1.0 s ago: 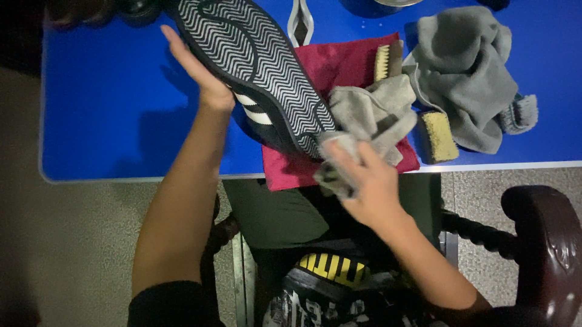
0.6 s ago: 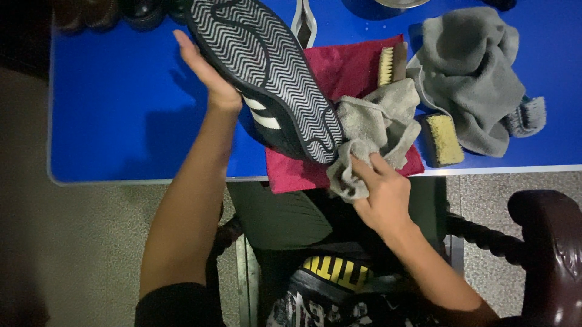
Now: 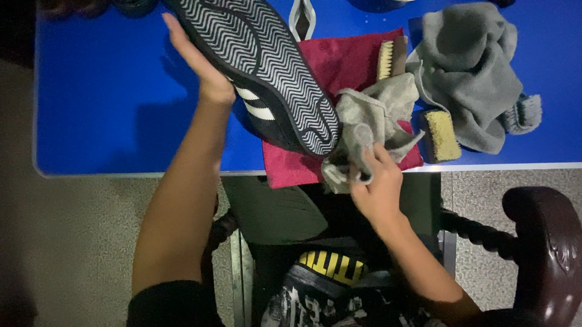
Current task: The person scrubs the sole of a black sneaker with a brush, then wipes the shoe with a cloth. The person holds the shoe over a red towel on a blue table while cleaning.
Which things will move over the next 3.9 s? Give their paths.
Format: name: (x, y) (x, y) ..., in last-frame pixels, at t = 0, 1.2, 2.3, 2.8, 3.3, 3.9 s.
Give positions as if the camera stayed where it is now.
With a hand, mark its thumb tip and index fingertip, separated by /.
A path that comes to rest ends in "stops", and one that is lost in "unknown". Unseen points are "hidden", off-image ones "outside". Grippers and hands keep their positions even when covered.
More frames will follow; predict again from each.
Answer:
left hand: (169, 23)/outside (170, 27)/outside (175, 26)/outside (177, 29)/outside (183, 26)/(208, 1) (164, 22)/outside
right hand: (353, 180)/(350, 142) (348, 145)/(336, 132) (358, 153)/(335, 132) (346, 149)/(337, 131) (358, 140)/(358, 119) (346, 146)/(348, 139)

